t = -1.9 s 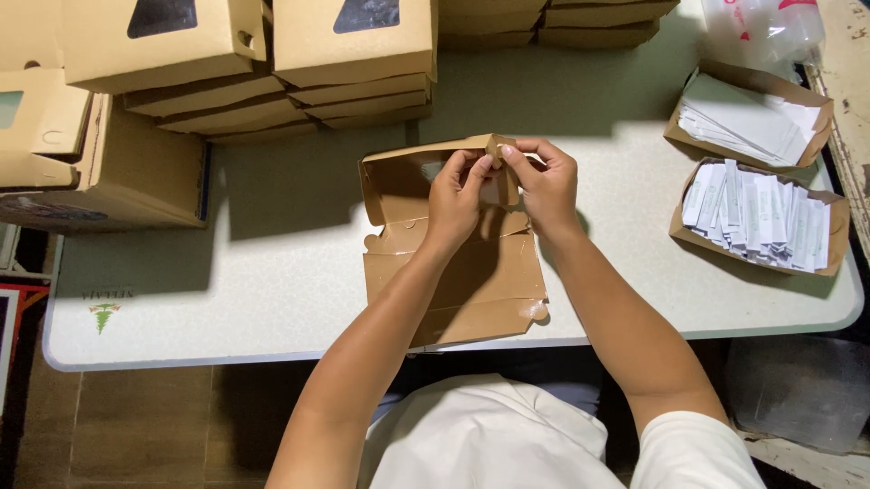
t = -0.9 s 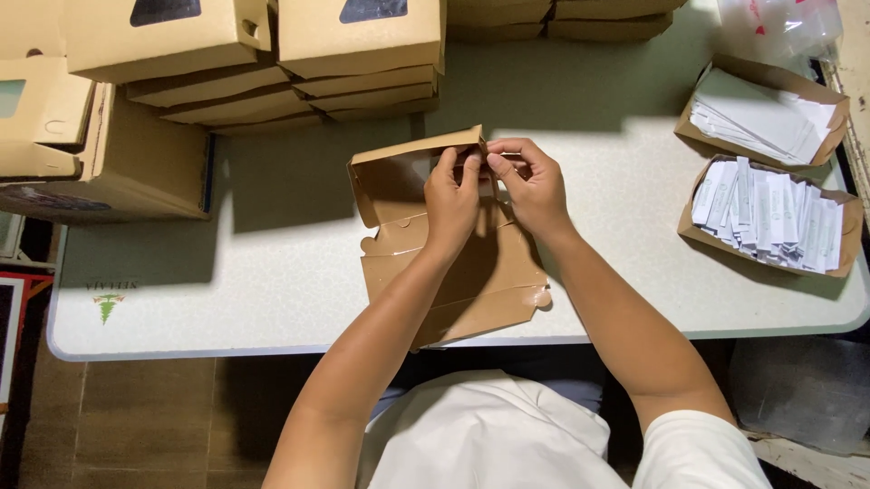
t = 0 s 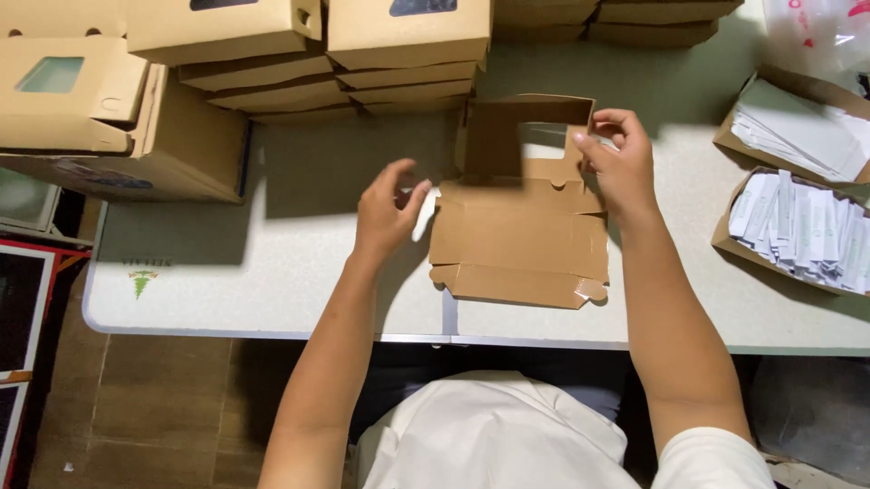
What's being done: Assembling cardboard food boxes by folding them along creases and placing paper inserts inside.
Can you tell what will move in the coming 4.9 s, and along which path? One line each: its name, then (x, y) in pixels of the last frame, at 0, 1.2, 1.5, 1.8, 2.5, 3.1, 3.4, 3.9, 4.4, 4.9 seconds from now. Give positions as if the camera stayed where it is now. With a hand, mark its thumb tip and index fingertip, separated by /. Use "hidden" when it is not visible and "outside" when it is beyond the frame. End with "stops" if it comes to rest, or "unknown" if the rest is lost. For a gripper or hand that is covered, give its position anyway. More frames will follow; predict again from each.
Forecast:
brown cardboard food box with window: (523, 204) (513, 206) (483, 219) (509, 214) (533, 208) (544, 190) (524, 195) (515, 200) (513, 205) (507, 201)
left hand: (427, 185)/(417, 164) (457, 213)/(435, 184) (486, 221)/(469, 191) (473, 220)/(496, 217) (484, 229)/(489, 217) (519, 263)/(517, 243) (479, 233)/(473, 234) (464, 233)/(451, 242) (467, 231)/(443, 222) (490, 261)/(462, 221)
right hand: (574, 137)/(596, 115) (504, 229)/(504, 213) (516, 255)/(504, 238) (535, 231)/(524, 216) (528, 224)/(520, 206) (542, 202)/(555, 170) (513, 229)/(521, 187) (500, 231)/(511, 196) (493, 231)/(491, 241) (485, 224)/(491, 198)

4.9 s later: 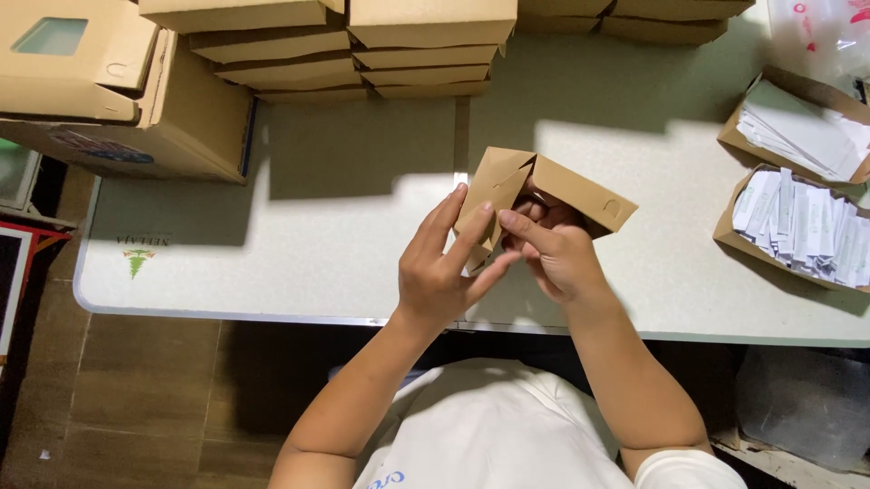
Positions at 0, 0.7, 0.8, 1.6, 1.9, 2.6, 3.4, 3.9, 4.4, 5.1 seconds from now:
brown cardboard food box with window: (530, 187) (526, 228) (521, 234) (526, 193) (530, 196) (537, 197) (544, 182) (545, 178) (540, 207) (508, 184)
left hand: (512, 247)/(488, 205) (445, 133)/(447, 148) (456, 138)/(453, 156) (503, 171)/(497, 169) (501, 166)/(492, 164) (508, 176)/(500, 160) (499, 192)/(491, 197) (500, 196)/(492, 192) (493, 195)/(488, 181) (394, 147)/(442, 161)
right hand: (505, 210)/(511, 185) (469, 357)/(452, 291) (464, 325)/(450, 292) (529, 191)/(530, 185) (537, 186)/(537, 196) (541, 172)/(545, 186) (536, 179)/(529, 179) (523, 193)/(533, 199) (507, 184)/(520, 182) (544, 260)/(537, 265)

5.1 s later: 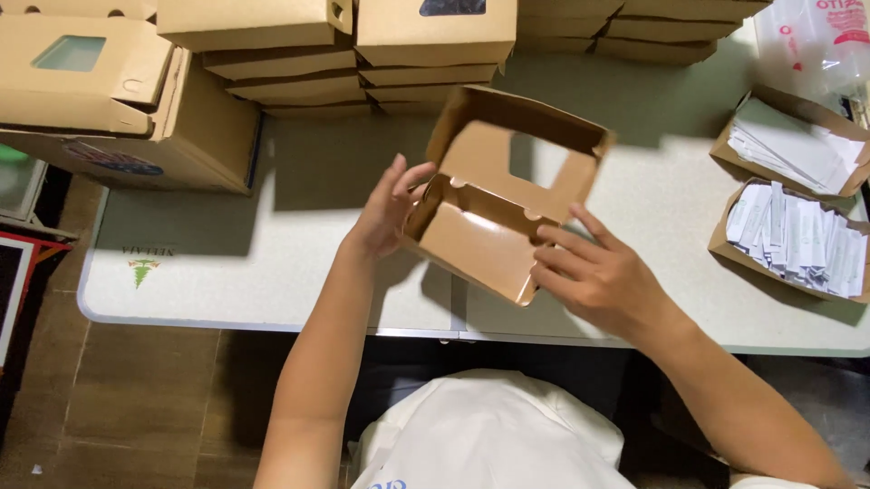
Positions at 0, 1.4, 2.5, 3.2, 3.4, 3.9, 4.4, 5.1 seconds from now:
brown cardboard food box with window: (506, 193) (474, 192) (481, 192) (490, 184) (481, 189) stops
small narrow white sachet: hidden hidden (687, 227) (457, 236) (471, 239) stops
white paper insert sheet: hidden hidden hidden hidden hidden (797, 133) (795, 131) (746, 80)
left hand: (396, 156)/(441, 171) (434, 193)/(432, 197) (437, 190)/(433, 199) (434, 190)/(441, 182) (432, 187)/(436, 192) (434, 186)/(436, 193) (436, 185)/(442, 184) (432, 188)/(437, 196)
right hand: (541, 266)/(534, 271) (680, 214)/(696, 201) (663, 205)/(660, 210) (475, 244)/(481, 238) (548, 190)/(552, 184) (789, 163)/(806, 145) (816, 155)/(809, 155) (728, 124)/(726, 133)

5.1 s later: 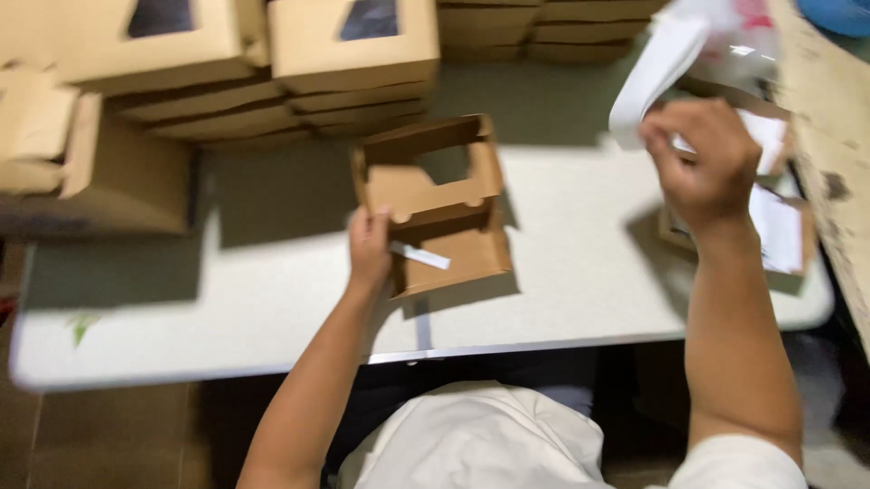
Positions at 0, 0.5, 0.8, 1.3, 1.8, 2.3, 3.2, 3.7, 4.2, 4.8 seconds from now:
brown cardboard food box with window: (432, 206) (437, 200) (438, 199) (438, 196) (438, 244) (446, 223) (419, 184) (407, 178) (425, 217) (432, 193)
white paper insert sheet: (655, 79) (435, 234) (435, 244) (435, 244) hidden hidden hidden hidden hidden hidden
left hand: (382, 207)/(389, 214) (381, 207)/(395, 204) (379, 203)/(390, 197) (365, 208)/(375, 184) (354, 250)/(386, 208) (359, 203)/(369, 183) (435, 265)/(416, 225) (432, 248)/(423, 238) (364, 211)/(353, 178) (387, 218)/(360, 169)
right hand: (649, 120)/(649, 129) (467, 237)/(474, 237) (485, 196)/(498, 182) (507, 186)/(502, 167) (525, 236)/(510, 216) (493, 270)/(485, 204) (439, 239)/(461, 187) (434, 237)/(443, 189) (476, 275)/(449, 212) (505, 203)/(497, 185)

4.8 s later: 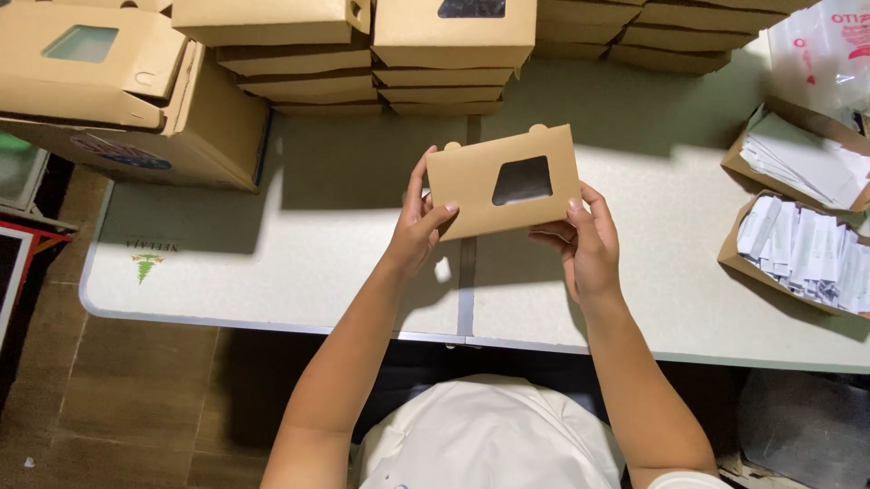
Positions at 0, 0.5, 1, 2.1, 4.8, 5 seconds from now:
brown cardboard food box with window: (503, 183) (506, 191) outside outside stops
flat cardboard box blank with window: hidden hidden hidden hidden (344, 7) (495, 165)
left hand: (452, 203)/(430, 151) (447, 199)/(433, 148) (439, 182)/(459, 176) (460, 201)/(458, 205) (459, 186)/(459, 195) (431, 178)/(434, 172)
right hand: (576, 204)/(568, 184) (569, 216)/(570, 185) (587, 24)/outside (224, 56)/(232, 22) outside outside

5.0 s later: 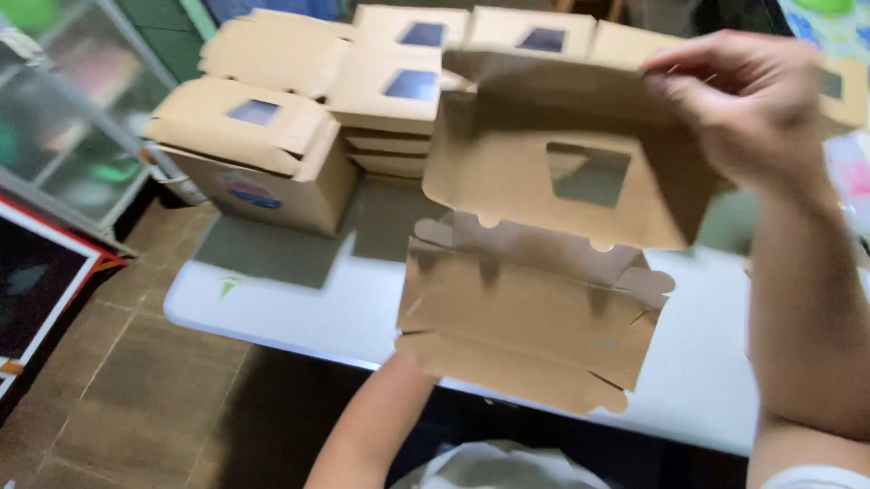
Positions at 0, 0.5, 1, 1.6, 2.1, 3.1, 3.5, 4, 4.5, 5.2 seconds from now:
flat cardboard box blank with window: (551, 231) (553, 321) (555, 318) (551, 314) (555, 328) (561, 337) stops
left hand: (477, 247)/(478, 243) (495, 261)/(492, 247) (497, 257)/(494, 245) (494, 258)/(492, 246) (502, 259)/(501, 246) (508, 268)/(514, 256) (508, 263)/(512, 258) (510, 261)/(511, 260) (510, 263)/(514, 263) (517, 265)/(521, 263)
right hand: (647, 87)/(647, 62) (613, 255)/(620, 228) (621, 256)/(629, 237) (526, 224)/(528, 231) (530, 250)/(527, 242) (546, 253)/(544, 259) (537, 262)/(536, 268) (534, 266)/(530, 274) (530, 267)/(526, 272) (528, 268)/(531, 265)

